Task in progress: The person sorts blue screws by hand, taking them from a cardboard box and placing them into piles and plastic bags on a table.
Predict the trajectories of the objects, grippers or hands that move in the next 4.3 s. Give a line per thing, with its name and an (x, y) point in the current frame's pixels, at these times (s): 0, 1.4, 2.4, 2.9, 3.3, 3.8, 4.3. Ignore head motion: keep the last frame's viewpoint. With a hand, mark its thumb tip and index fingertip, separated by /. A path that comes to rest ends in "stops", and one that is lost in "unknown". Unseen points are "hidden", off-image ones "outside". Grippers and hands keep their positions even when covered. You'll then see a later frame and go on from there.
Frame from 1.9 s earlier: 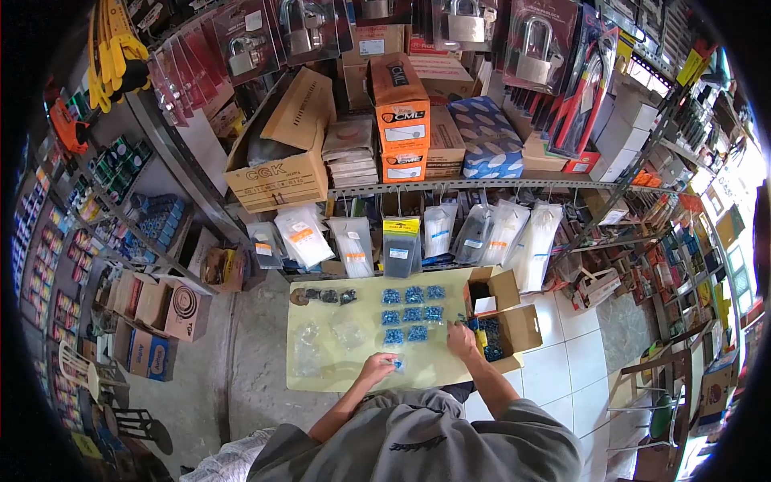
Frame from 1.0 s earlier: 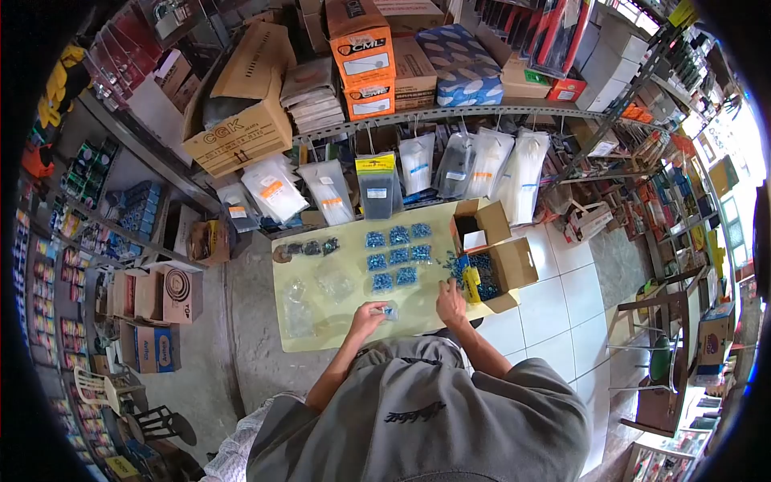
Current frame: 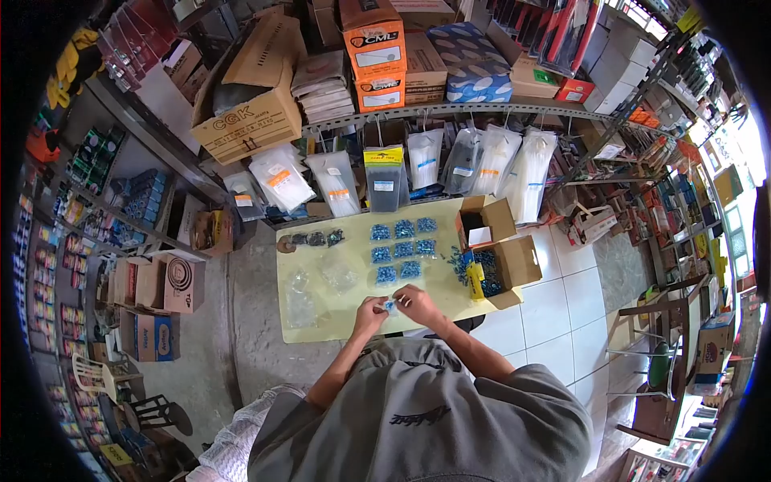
right hand: (398, 301)/(396, 295) (444, 263)/(443, 254) (394, 295)/(394, 292) (400, 298)/(402, 291) (448, 279)/(444, 275) (396, 303)/(396, 297) (451, 259)/(451, 249)

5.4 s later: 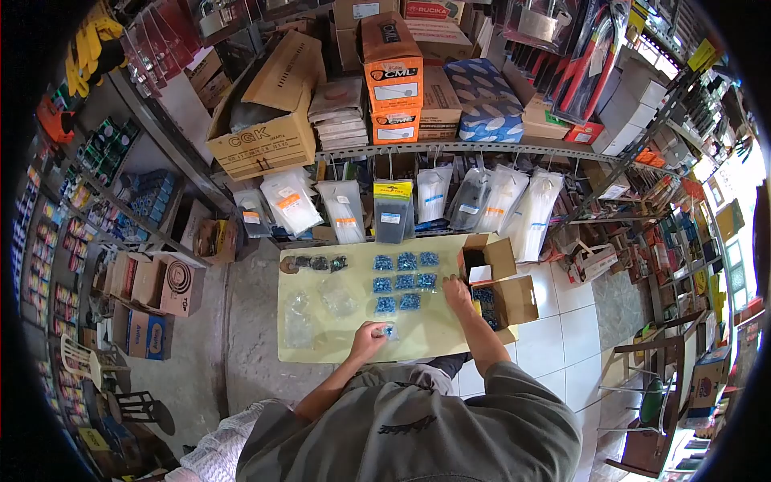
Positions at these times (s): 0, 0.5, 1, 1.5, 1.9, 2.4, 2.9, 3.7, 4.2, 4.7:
right hand: (448, 285)/(447, 283) (447, 284)/(447, 282) (400, 313)/(402, 304) (387, 333)/(386, 328) (386, 331)/(388, 328) (384, 334)/(386, 331) (429, 314)/(432, 300) (454, 307)/(452, 302) (447, 300)/(447, 296) (390, 328)/(392, 322)

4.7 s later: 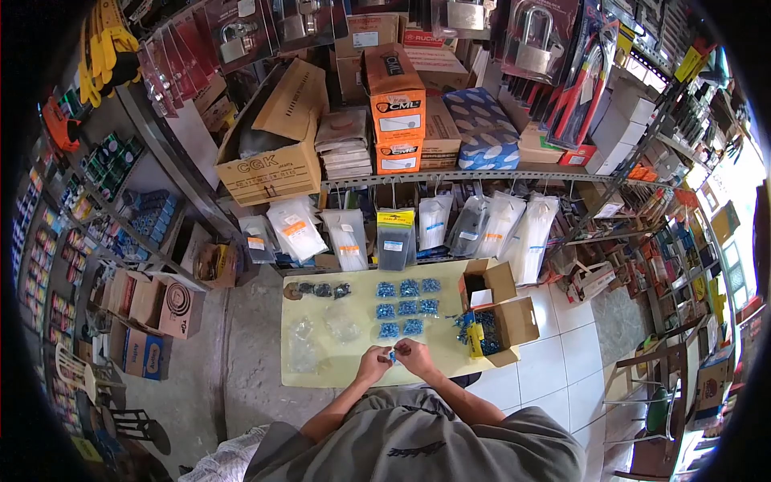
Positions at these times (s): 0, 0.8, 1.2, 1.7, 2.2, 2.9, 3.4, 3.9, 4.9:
right hand: (394, 352)/(397, 347) (395, 345)/(397, 343) (408, 344)/(407, 338) (450, 321)/(448, 315) (441, 307)/(439, 304) (395, 348)/(397, 344) (457, 347)/(460, 334) (453, 336)/(453, 331) (395, 353)/(393, 351)

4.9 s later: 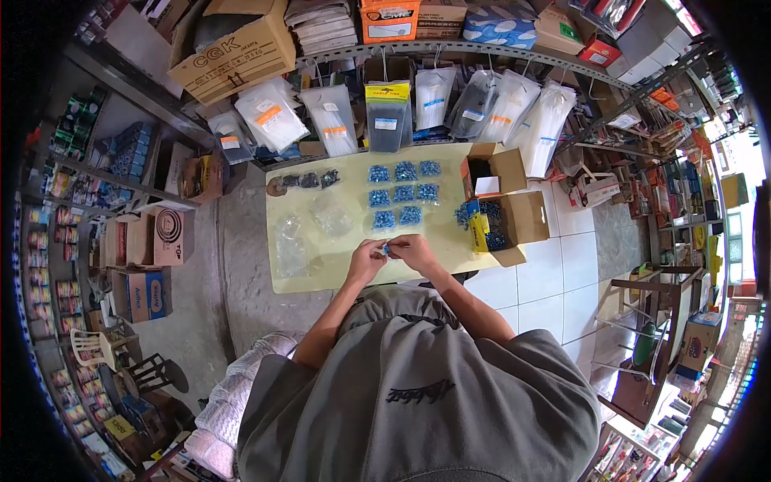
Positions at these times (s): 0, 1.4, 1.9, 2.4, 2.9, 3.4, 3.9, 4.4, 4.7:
small blue screw: hidden hidden hidden hidden hidden (442, 218) (421, 236) (417, 244) (388, 246)
right hand: (392, 248)/(389, 245) (458, 234)/(459, 227) (391, 248)/(389, 242) (393, 246)/(391, 238) (460, 228)/(455, 216) (445, 224)/(443, 218) (422, 232)/(420, 224) (419, 246)/(416, 240) (389, 252)/(386, 244)

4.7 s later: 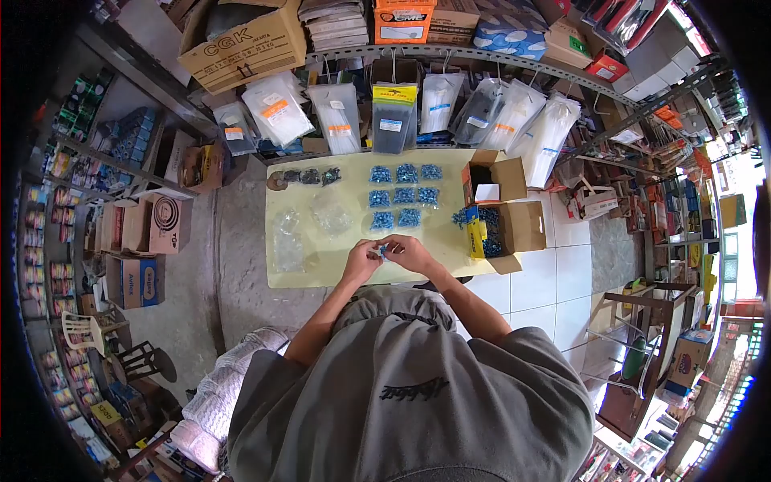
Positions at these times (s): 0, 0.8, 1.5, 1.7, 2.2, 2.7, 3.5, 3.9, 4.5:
right hand: (387, 253)/(383, 244) (455, 225)/(454, 214) (451, 225)/(451, 220) (444, 226)/(446, 222) (389, 248)/(390, 243) (410, 239)/(412, 229) (449, 219)/(449, 215) (389, 250)/(390, 247) (387, 246)/(385, 241)

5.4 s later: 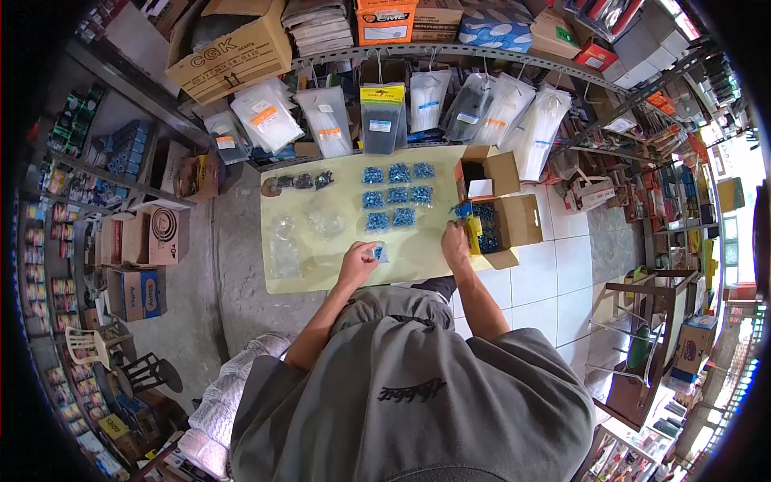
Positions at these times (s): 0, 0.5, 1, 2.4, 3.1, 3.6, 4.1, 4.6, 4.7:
small blue screw: hidden (443, 232) (403, 238) (386, 237) (385, 240) (379, 246) hidden hidden hidden
right hand: (449, 231)/(450, 225) (443, 233)/(446, 229) (403, 237)/(401, 233) (394, 239)/(389, 230) (393, 241)/(389, 232) (382, 246)/(382, 240) (380, 251)/(380, 242) (419, 224)/(425, 209) (437, 221)/(442, 203)

